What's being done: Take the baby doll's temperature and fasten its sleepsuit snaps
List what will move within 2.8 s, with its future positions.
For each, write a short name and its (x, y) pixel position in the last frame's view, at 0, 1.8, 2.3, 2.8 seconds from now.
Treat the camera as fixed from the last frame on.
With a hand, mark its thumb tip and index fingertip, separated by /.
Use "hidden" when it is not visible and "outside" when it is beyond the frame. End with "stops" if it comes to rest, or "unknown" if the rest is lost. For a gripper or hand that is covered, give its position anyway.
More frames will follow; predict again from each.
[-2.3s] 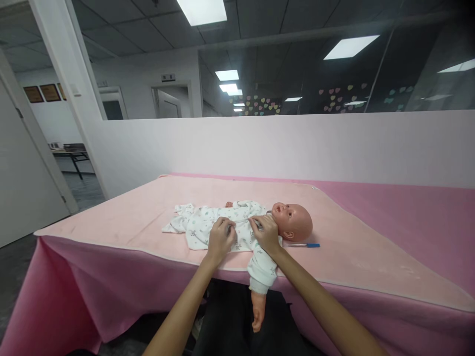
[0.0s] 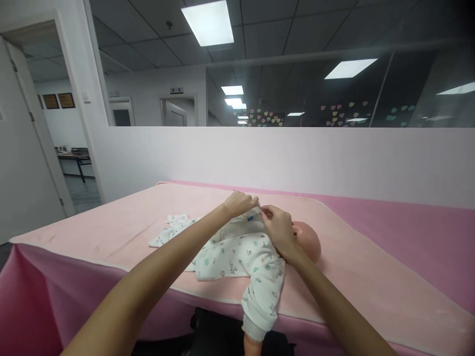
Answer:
left hand: (256, 205)/(252, 205) (240, 213)/(235, 224) (238, 213)/(234, 222) (239, 211)/(236, 219)

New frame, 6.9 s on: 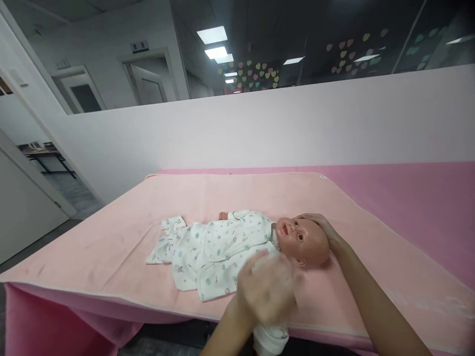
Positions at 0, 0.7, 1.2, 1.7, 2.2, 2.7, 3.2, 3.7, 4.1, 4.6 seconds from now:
glass thermometer with blue end: hidden hidden hidden (267, 222) (262, 248) (334, 291) stops
left hand: (289, 246)/(296, 241) (262, 239)/(267, 236) (245, 222)/(248, 232) (245, 225)/(249, 234) (268, 245)/(267, 241) (262, 240)/(264, 242) (257, 238)/(260, 238) (253, 233)/(255, 235) (259, 238)/(262, 241) (262, 248)/(263, 240)
right hand: (302, 218)/(297, 223) (264, 238)/(259, 241) (257, 223)/(255, 224) (287, 224)/(281, 230) (289, 254)/(280, 253) (362, 304)/(355, 293) (263, 243)/(260, 232) (268, 248)/(261, 241) stops

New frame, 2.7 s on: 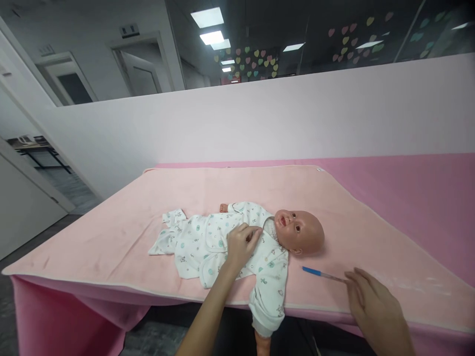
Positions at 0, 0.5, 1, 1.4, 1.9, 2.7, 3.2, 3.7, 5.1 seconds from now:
white patterned baby sleepsuit: (220, 245) (220, 243) (222, 238) (223, 235) (225, 242) stops
left hand: (260, 232)/(262, 233) (256, 229)/(258, 229) (252, 224)/(254, 226) (257, 229)/(260, 232) (260, 238)/(261, 231) (256, 236)/(261, 236) (252, 241)/(256, 236) (236, 243)/(241, 236) (244, 245)/(246, 239)
right hand: (351, 286)/(346, 278) (261, 234)/(258, 224) (266, 239)/(259, 233) (264, 236)/(259, 231) (266, 238)/(261, 232) (267, 238)/(262, 235) (264, 240)/(260, 232) (249, 241)/(240, 236) (251, 242)/(245, 239)

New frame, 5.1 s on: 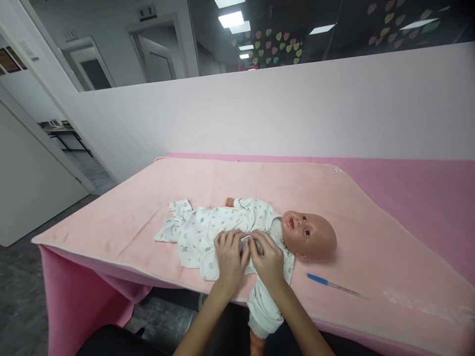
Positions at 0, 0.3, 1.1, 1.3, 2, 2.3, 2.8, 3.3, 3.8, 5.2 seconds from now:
left hand: (246, 242)/(249, 236) (246, 242)/(248, 238) (242, 246)/(243, 249) (245, 246)/(247, 242) (226, 249)/(230, 240) (227, 249)/(231, 242) (226, 250)/(232, 245) (223, 252)/(227, 254) (223, 246)/(225, 243) (216, 245)/(219, 243)
right hand: (254, 240)/(248, 236) (254, 240)/(249, 236) (256, 240)/(250, 236) (257, 240)/(251, 236) (235, 249)/(228, 243) (235, 248)/(231, 246) (236, 247)/(233, 246) (236, 247)/(234, 248) (239, 246)/(235, 244) unknown

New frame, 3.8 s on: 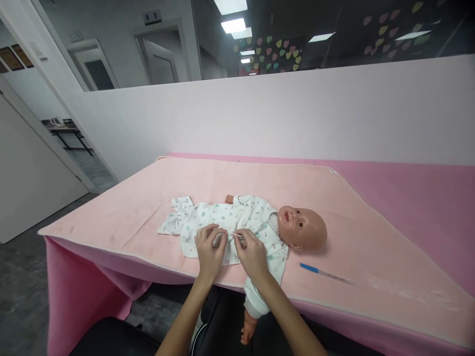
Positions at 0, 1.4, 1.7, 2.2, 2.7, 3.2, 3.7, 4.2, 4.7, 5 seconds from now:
glass thermometer with blue end: (324, 274) hidden (308, 247) (305, 177) (278, 193) (335, 260) (329, 266) stops
left hand: (223, 235)/(225, 233) (217, 234)/(220, 233) (217, 236)/(220, 234) (214, 239)/(220, 236) (214, 239)/(219, 237) (224, 246)/(231, 242) (263, 227)/(267, 223) stops

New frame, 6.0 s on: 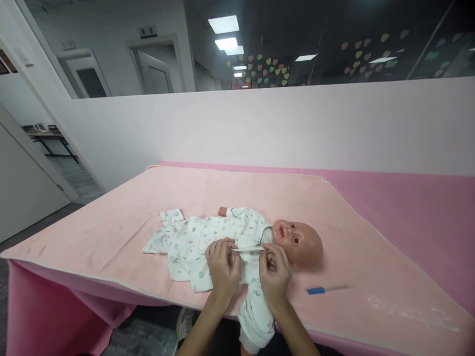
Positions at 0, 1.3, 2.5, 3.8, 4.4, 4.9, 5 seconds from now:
left hand: (234, 253)/(237, 251) (239, 251)/(241, 245) (241, 254)/(241, 245) (242, 261)/(242, 254) stops
right hand: (265, 253)/(261, 246) (255, 253)/(249, 248) (255, 254)/(250, 249) (256, 258)/(251, 254) stops

